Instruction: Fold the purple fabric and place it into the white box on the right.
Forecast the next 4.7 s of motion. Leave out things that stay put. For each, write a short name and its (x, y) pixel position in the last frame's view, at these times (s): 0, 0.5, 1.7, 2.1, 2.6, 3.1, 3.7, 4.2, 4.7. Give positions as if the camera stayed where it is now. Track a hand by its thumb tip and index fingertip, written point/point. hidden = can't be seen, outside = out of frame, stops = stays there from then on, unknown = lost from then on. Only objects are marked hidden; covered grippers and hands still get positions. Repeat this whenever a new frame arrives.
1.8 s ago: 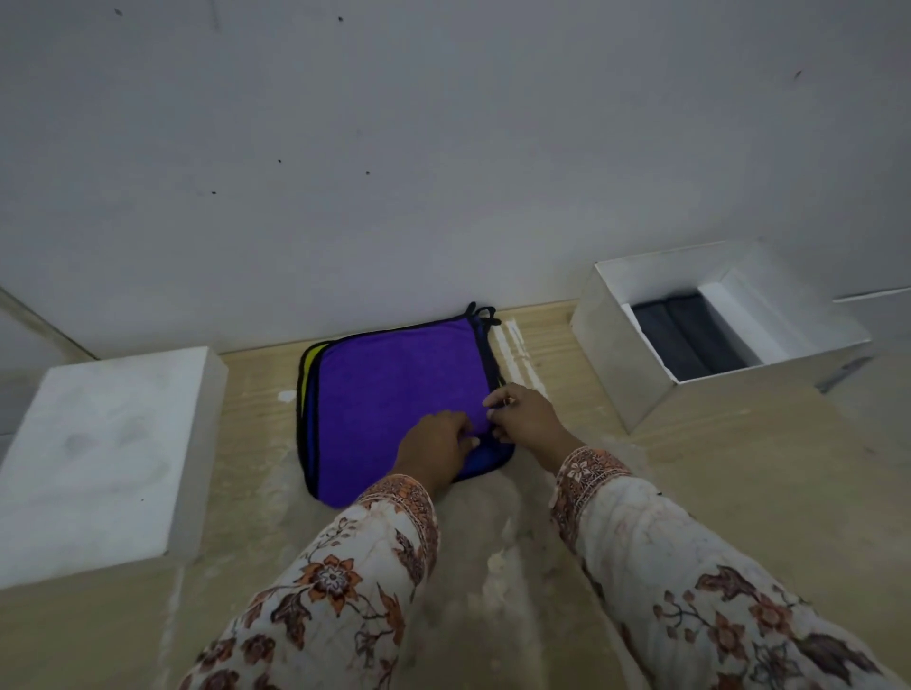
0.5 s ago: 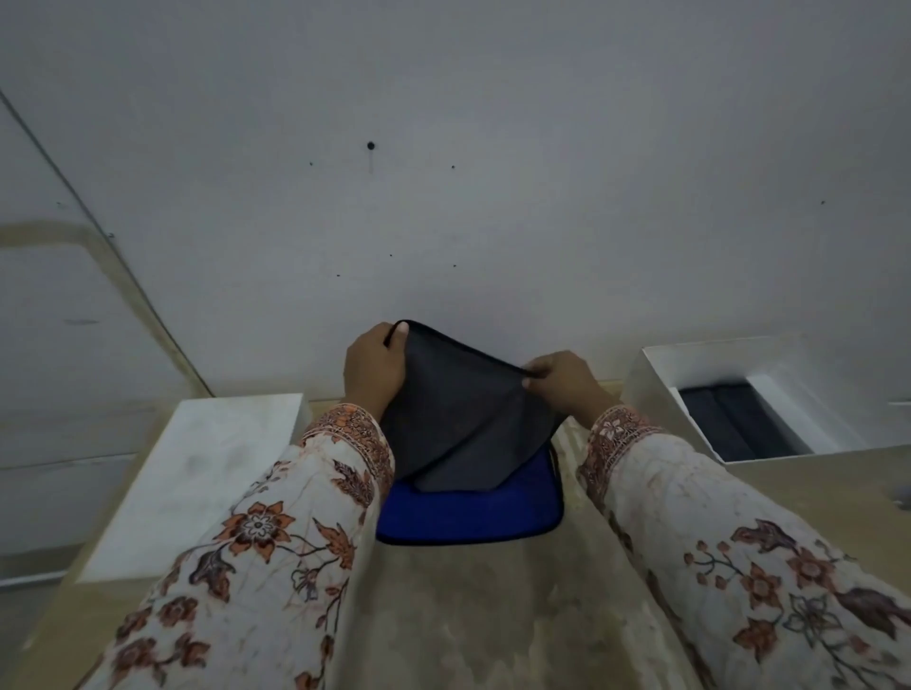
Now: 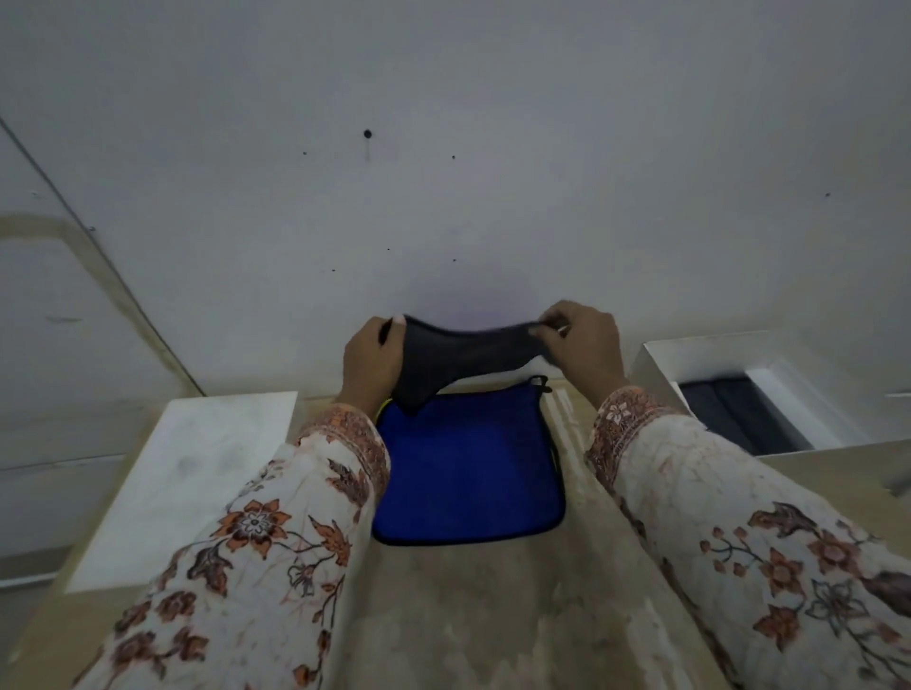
purple cloth with grey back: (463, 351) (458, 457) (466, 469) (460, 465) (462, 468) (460, 472) (472, 464) (468, 466) (490, 467)
left hand: (402, 317)/(400, 342) (426, 504)/(391, 508) (392, 430)/(381, 438) (439, 448)/(435, 437) (437, 489)/(418, 445) (391, 518)/(385, 494) (385, 434)/(373, 443) (389, 452)/(382, 462) (446, 437)/(432, 442)
right hand: (533, 330)/(539, 327) (541, 480)/(545, 483) (529, 425)/(537, 410) (463, 453)/(473, 420) (489, 465)/(513, 425) (513, 487)/(538, 452) (396, 451)/(409, 449) (393, 497)/(399, 486) (446, 487)/(460, 511)

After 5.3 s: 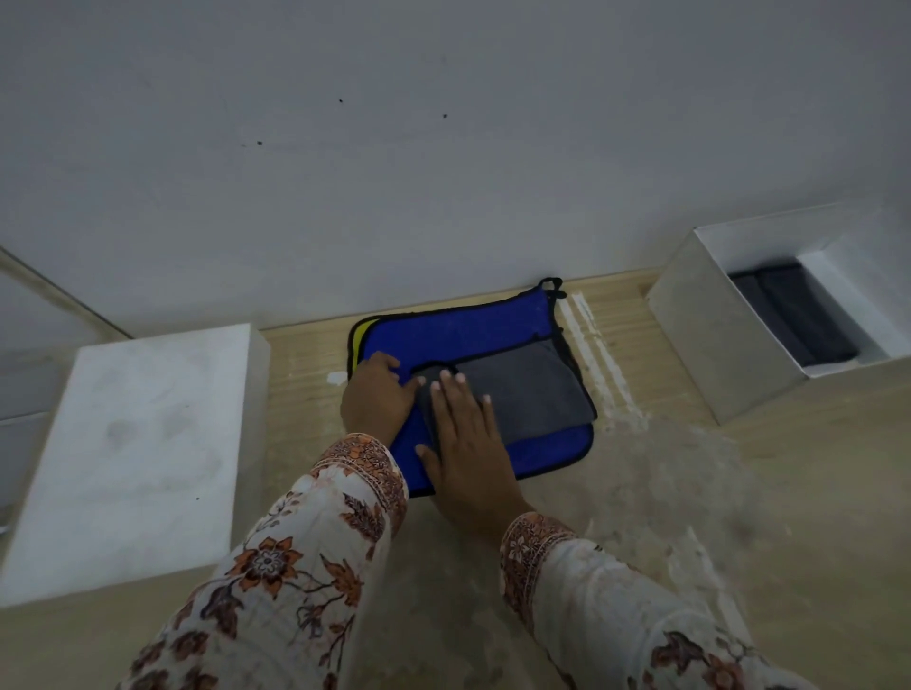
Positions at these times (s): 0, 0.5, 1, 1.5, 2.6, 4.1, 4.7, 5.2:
purple cloth with grey back: (505, 396) (502, 396) (526, 390) (541, 387) (567, 375) outside (860, 344) (865, 343)
left hand: (419, 377)/(397, 366) (417, 374)/(406, 378) (471, 335)/(460, 340) (483, 363)/(491, 358) (560, 342)/(529, 360) (852, 277)/(835, 238) (817, 366)/(783, 349) (806, 366)/(809, 346)
right hand: (421, 440)/(440, 384) (415, 446)/(431, 394) (508, 400)/(505, 386) (489, 413)/(504, 370) (582, 389)/(589, 363) (905, 252)/(886, 237) (859, 338)/(840, 336) (875, 334)/(865, 331)

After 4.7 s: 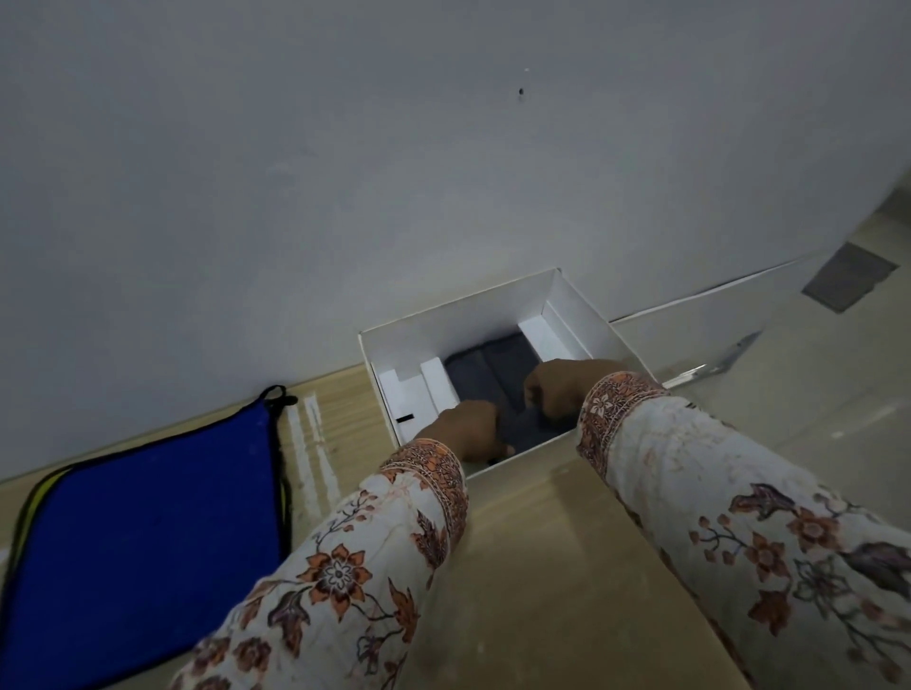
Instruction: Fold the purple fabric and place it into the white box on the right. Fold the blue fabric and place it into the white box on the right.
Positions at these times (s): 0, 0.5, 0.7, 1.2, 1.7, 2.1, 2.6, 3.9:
blue cloth with grey back: (149, 541) (149, 541) (149, 541) (149, 541) (149, 541) (149, 541) (146, 545) (118, 500)
left hand: (511, 448)/(492, 431) (498, 451)/(503, 428) (499, 447)/(500, 425) (481, 432)/(495, 429) (291, 381)/(298, 370) (211, 574)/(215, 568) (226, 581)/(211, 584) outside
right hand: (547, 412)/(530, 414) (566, 403)/(551, 404) (553, 394)/(548, 398) (548, 397)/(551, 392) (353, 341)/(341, 338) (256, 562)/(243, 553) (224, 538)/(238, 545) (137, 482)/(153, 461)

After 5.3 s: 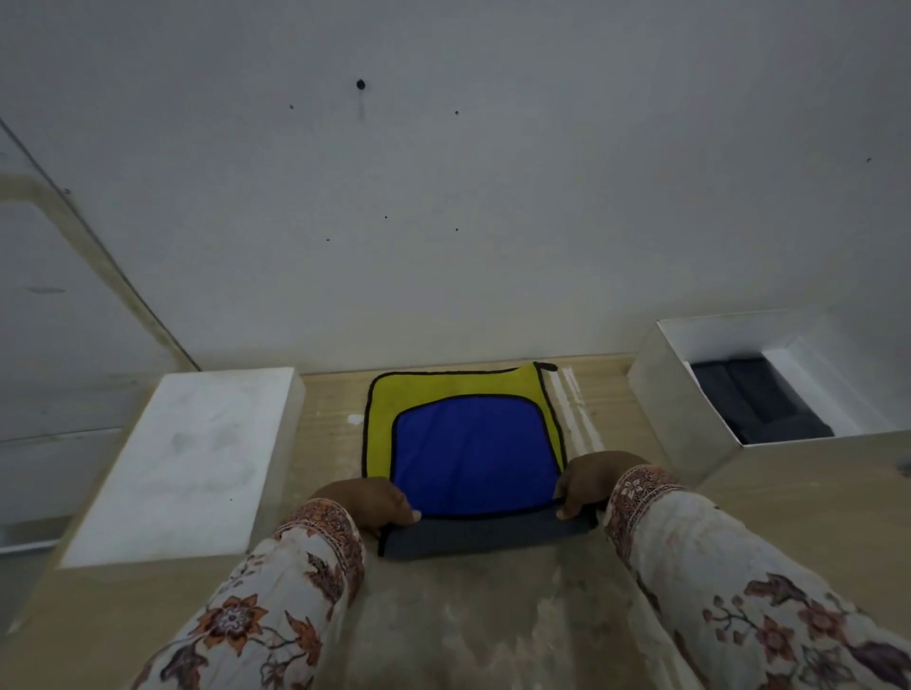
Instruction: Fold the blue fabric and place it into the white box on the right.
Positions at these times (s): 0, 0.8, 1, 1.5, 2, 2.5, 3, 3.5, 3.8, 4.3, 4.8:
blue cloth with grey back: (477, 469) (465, 427) (458, 422) (455, 428) (460, 430) (469, 425) (463, 423) (482, 423) (493, 421) (492, 424) (499, 419)
left hand: (422, 513)/(405, 526) (402, 391)/(394, 396) (404, 389)/(402, 382) (420, 468)/(403, 415) (397, 481)/(391, 479) (396, 452)/(395, 450) (397, 403)/(383, 436) (437, 399)/(425, 404) (464, 396)/(455, 415) (441, 410)/(420, 405) (449, 397)/(437, 392)
right hand: (555, 510)/(556, 496) (525, 384)/(533, 382) (514, 380)/(530, 352) (493, 435)/(505, 399) (542, 469)/(536, 458) (408, 468)/(421, 443) (399, 449)/(414, 452) (453, 452)/(465, 468) (481, 459)/(496, 470) (429, 474)/(448, 433) (459, 448)/(459, 436)

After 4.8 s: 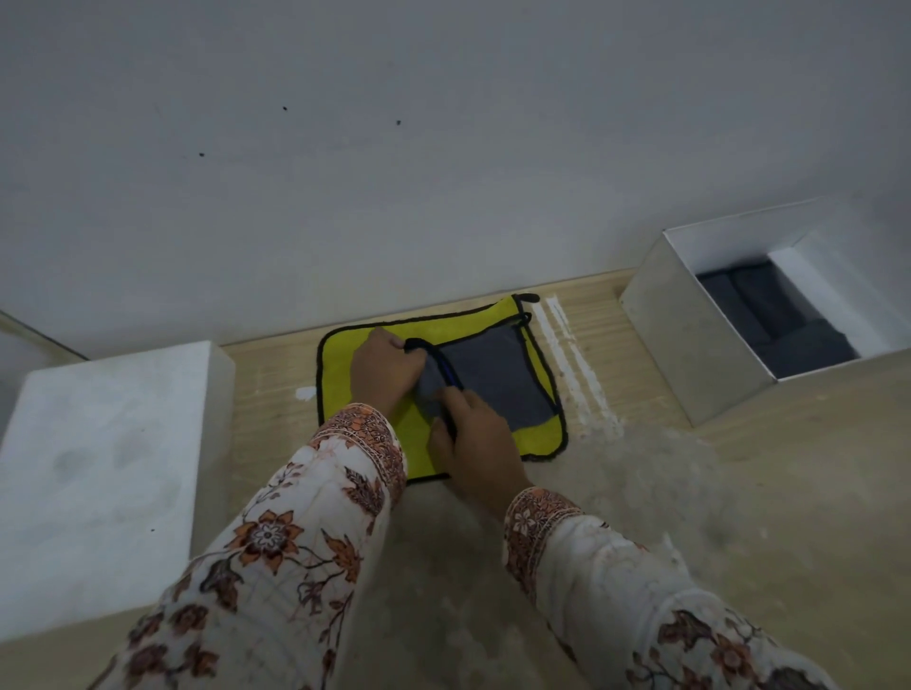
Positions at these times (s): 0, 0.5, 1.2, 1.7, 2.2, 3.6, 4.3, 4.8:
blue cloth with grey back: (484, 378) (495, 377) (512, 355) (526, 351) (590, 343) (717, 323) (715, 334) (714, 293)
left hand: (418, 353)/(402, 348) (470, 363)/(466, 347) (486, 319)/(474, 306) (528, 337)/(501, 352) (584, 323)/(582, 311) (722, 248)/(732, 234) (712, 285)/(697, 283) (646, 250)/(639, 239)
right hand: (439, 418)/(437, 402) (513, 401)/(513, 390) (526, 378)/(530, 354) (534, 399)/(549, 364) (590, 345)/(590, 342) (708, 291)/(695, 299) (729, 312)/(726, 313) (712, 222)/(703, 216)

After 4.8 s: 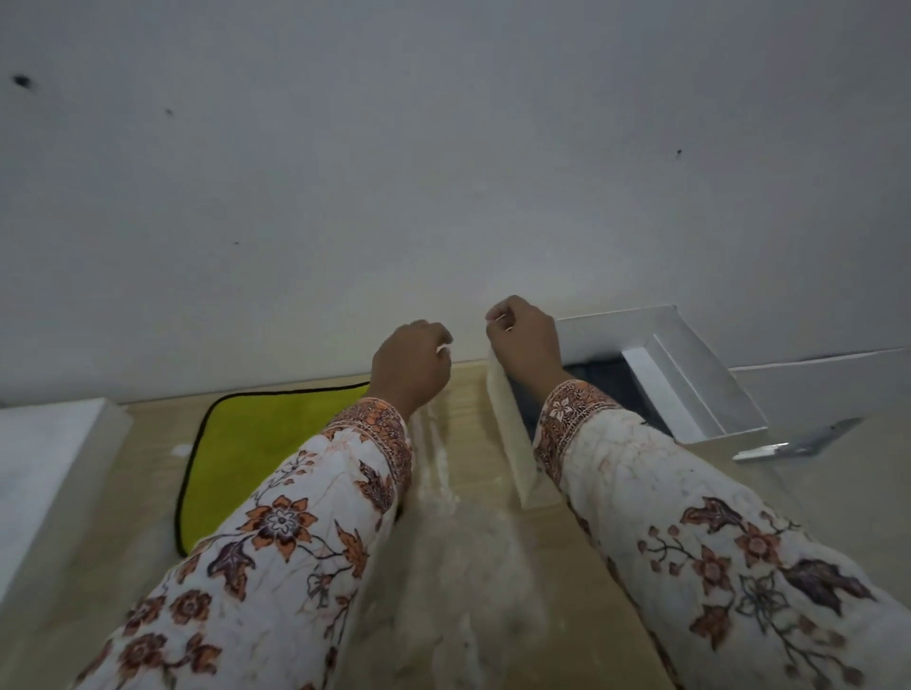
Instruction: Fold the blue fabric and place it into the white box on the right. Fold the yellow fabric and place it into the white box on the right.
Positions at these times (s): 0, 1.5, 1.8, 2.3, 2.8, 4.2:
yellow cloth with grey back: (270, 448) (317, 438) (270, 416) (279, 343) (317, 450) (325, 480)
left hand: (444, 346)/(448, 336) (242, 384)/(249, 397) (139, 323)/(160, 347) (75, 257)/(104, 274) (203, 461)/(211, 474) (246, 438)/(250, 432)
right hand: (494, 327)/(486, 322) (283, 380)/(292, 386) (282, 478)/(314, 470) (305, 289)/(321, 294) (339, 467)/(350, 463) (330, 430)/(339, 393)

